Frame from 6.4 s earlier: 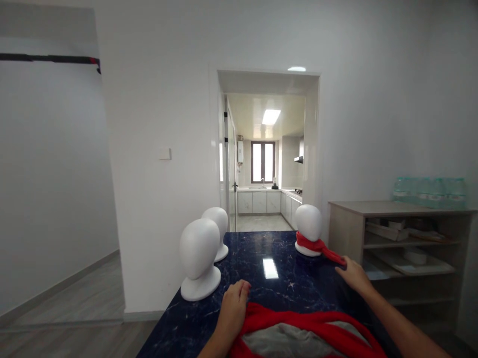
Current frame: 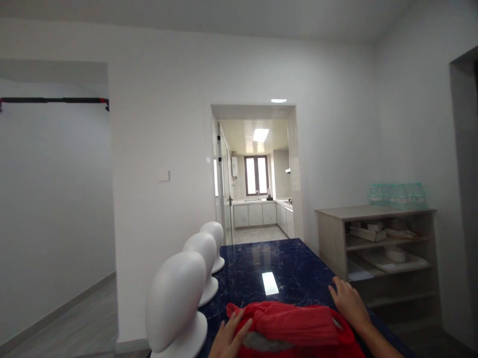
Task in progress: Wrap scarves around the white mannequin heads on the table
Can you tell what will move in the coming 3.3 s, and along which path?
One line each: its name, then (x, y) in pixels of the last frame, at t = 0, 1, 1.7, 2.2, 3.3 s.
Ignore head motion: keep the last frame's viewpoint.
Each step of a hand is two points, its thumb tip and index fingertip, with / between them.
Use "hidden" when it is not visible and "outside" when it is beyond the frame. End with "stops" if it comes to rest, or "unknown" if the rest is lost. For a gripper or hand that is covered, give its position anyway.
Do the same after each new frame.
left hand: (244, 351)/(251, 321) (259, 317)/(254, 290) (240, 305)/(245, 306) stops

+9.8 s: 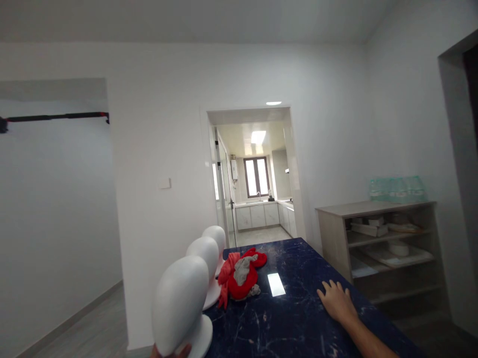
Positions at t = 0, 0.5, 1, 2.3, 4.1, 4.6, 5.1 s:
white foam mannequin head: hidden hidden (211, 291) (274, 276) stops
bright red scarf: (243, 282) (243, 282) (243, 282) (243, 282) (243, 260) (234, 214) (213, 212)

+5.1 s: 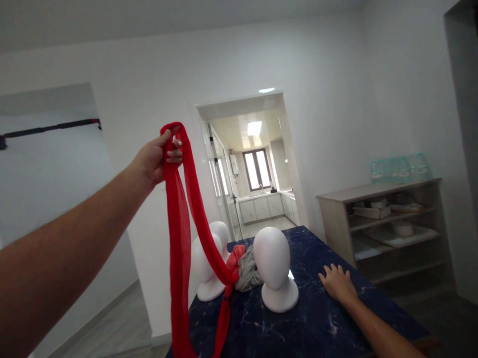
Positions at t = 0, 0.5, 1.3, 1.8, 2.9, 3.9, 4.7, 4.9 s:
bright red scarf: (204, 210) (163, 210) (201, 229) (272, 223) (306, 249) (303, 298) (291, 296) (290, 296)
right hand: (321, 273)/(325, 268) (326, 267)/(329, 263) (213, 342)/(199, 304) (343, 262)/(344, 270) (312, 242)/(310, 248) (290, 302)/(284, 295) (291, 304)/(290, 299) (283, 300)/(281, 300)

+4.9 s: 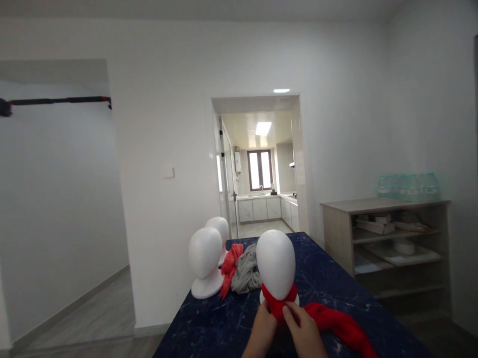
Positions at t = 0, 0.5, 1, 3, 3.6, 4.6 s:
white foam mannequin head: (276, 271) (276, 271) (276, 271) (277, 268) (278, 270) (327, 238)
bright red scarf: (291, 303) (285, 304) (279, 313) (305, 291) (333, 303) (323, 254)
left hand: (286, 306)/(284, 295) (287, 317)/(284, 297) (269, 299)/(269, 299) (278, 326)/(267, 282) (277, 323)/(267, 282) (281, 323)/(279, 303)
right hand: (284, 307)/(280, 306) (288, 312)/(284, 305) (300, 305)/(290, 305) (381, 292)/(377, 293) (272, 290)/(285, 280) (320, 249)/(337, 250)

